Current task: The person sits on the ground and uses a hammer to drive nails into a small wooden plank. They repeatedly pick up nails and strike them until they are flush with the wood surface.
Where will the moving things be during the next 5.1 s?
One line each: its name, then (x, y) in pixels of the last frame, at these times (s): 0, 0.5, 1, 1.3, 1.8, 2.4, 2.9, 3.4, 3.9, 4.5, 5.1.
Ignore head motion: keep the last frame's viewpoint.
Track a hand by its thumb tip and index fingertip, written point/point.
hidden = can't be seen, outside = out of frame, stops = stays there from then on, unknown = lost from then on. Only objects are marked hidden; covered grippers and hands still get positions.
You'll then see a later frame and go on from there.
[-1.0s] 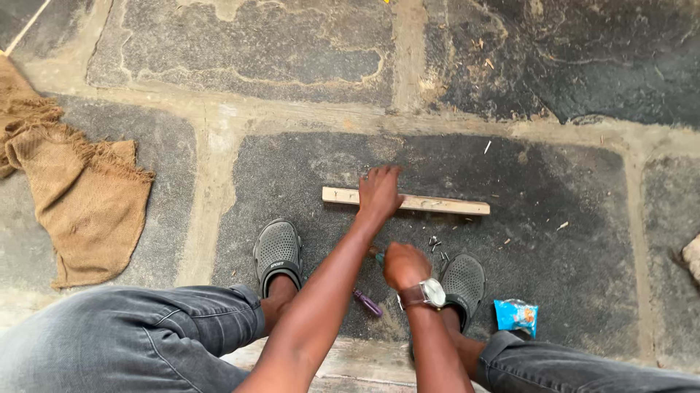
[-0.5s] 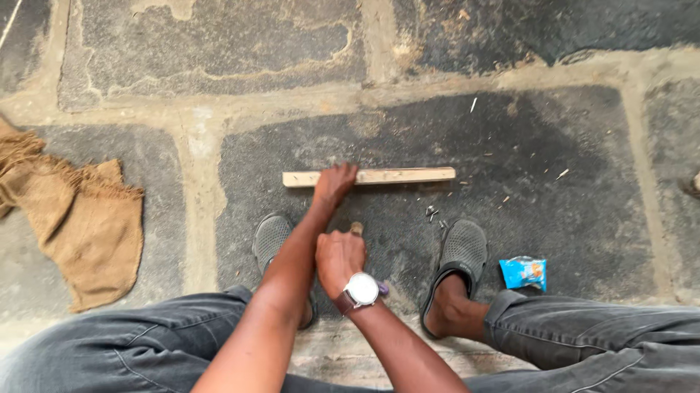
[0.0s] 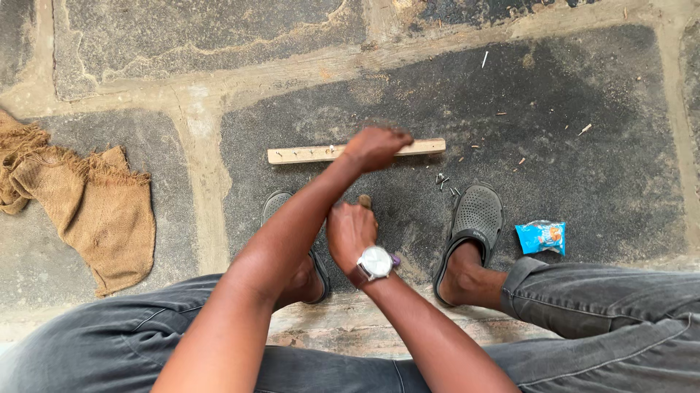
wooden-handled chisel with teal band: (364, 206) (385, 237) (382, 239) (381, 238) (375, 223) (406, 231) (418, 220) (414, 217) (410, 214) (416, 196) (421, 154)
purple-handled screwdriver: (396, 261) (396, 261) (396, 261) (396, 261) (396, 261) (396, 261) (380, 225) (366, 117) (367, 117) (366, 119) (377, 147)
left hand: (391, 144)/(407, 140) (437, 173)/(437, 176) (433, 166)/(432, 163) (411, 174)/(414, 167) (435, 186)/(435, 183) (378, 207)/(380, 202) (394, 214)/(395, 215) (392, 111)/(389, 105) (387, 116)/(390, 111) (387, 121)/(390, 115) (402, 141)/(403, 130)
right hand: (340, 222)/(340, 229) (393, 270)/(398, 264) (385, 269)/(390, 264) (384, 270)/(393, 263) (376, 269)/(388, 260) (406, 268)/(409, 268) (407, 251)/(408, 258) (407, 249)/(406, 255) (399, 241)/(399, 246) (405, 217)/(402, 223) (408, 175)/(414, 185)

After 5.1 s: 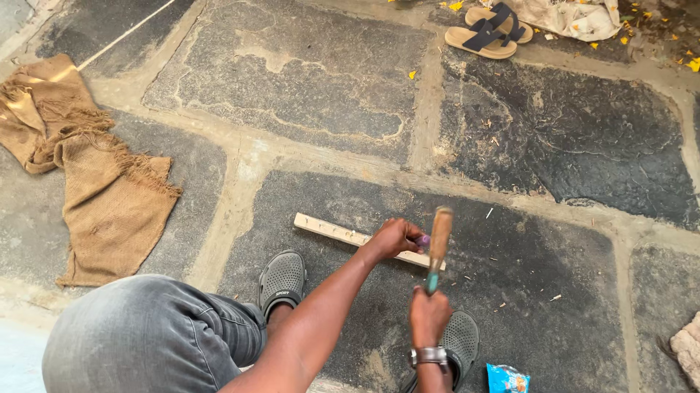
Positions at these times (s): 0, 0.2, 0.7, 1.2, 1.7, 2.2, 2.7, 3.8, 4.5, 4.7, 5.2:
wooden-handled chisel with teal band: (435, 265) (492, 251) (471, 250) (498, 255) (465, 257) (504, 274) (470, 250) (490, 243) (490, 239) (489, 239) (497, 242)
purple-handled screwdriver: (421, 240) (424, 237) (429, 246) (431, 249) (434, 251) (428, 242) (431, 246) (430, 232) (436, 235) stops
right hand: (420, 278)/(421, 289) (454, 257)/(448, 268) (445, 261)/(443, 272) (460, 258)/(455, 271) (436, 272)/(428, 281) (468, 258)/(457, 268) (445, 262)/(444, 276) (463, 266)/(459, 266) (465, 263)/(461, 262) (464, 264)/(460, 263) (470, 261)/(468, 260)

